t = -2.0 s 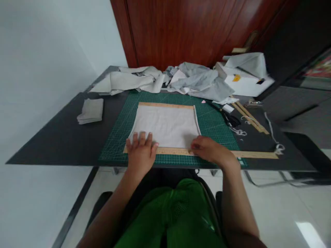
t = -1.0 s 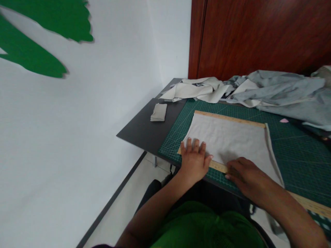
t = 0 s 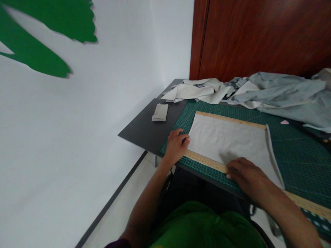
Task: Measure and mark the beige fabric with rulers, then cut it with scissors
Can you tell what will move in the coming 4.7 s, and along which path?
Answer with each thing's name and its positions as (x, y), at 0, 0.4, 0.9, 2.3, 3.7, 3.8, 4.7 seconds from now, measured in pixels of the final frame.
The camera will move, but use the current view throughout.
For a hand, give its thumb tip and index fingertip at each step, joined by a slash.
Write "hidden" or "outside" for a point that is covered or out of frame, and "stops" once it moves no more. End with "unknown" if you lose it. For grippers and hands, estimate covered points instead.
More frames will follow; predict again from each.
left hand: (188, 139)/(189, 138) (187, 139)/(189, 141) (185, 140)/(188, 138) (213, 157)/(203, 139) (225, 165)/(218, 146) (225, 165)/(218, 147) (221, 157)/(219, 145)
right hand: (230, 172)/(226, 172) (230, 172)/(226, 173) (230, 172)/(226, 172) (228, 172)/(224, 172) (228, 172)/(226, 173) (228, 173)/(226, 173) (251, 173)/(248, 177)

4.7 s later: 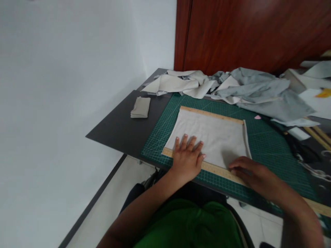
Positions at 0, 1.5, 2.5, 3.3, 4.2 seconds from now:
right hand: (232, 170)/(228, 173) (237, 176)/(233, 177) unknown

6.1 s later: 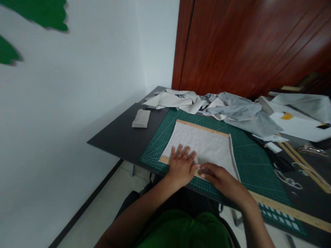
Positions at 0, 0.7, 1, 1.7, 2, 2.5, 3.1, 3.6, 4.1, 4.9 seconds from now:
short wooden ruler: (202, 128) (202, 128) (202, 128) (202, 128) (202, 128) (201, 128) (200, 128) (200, 135) (199, 136) (188, 140)
left hand: (198, 165)/(196, 154) (199, 166)/(196, 154) (199, 166)/(196, 154) (192, 165)/(195, 155) (197, 137)/(188, 135) (180, 123)/(180, 122) (184, 127)/(179, 129) (191, 141)/(200, 139) (195, 148)/(203, 146) (191, 141)/(198, 139)
right hand: (201, 174)/(198, 174) (201, 179)/(198, 174) (203, 180)/(198, 173) (193, 199)/(189, 169) (190, 194)/(184, 171) (191, 183)/(187, 174) (190, 199)/(186, 174) (189, 200)/(187, 175) (192, 198)/(187, 174) (191, 198)/(187, 174)

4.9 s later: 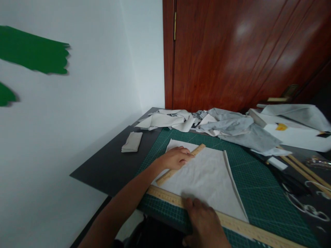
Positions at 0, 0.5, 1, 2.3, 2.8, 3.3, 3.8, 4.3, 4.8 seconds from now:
short wooden ruler: (183, 162) (178, 160) (167, 157) stops
left hand: (186, 163)/(193, 160) (182, 163)/(186, 159) (170, 160)/(174, 149) (169, 167)/(171, 148) stops
right hand: (192, 244)/(184, 206) (192, 244)/(184, 205) (191, 244)/(183, 204) (195, 238)/(187, 205) (194, 240)/(187, 204) (189, 211)/(189, 208) (190, 210)/(188, 203) (191, 210)/(189, 206) (192, 210)/(190, 210)

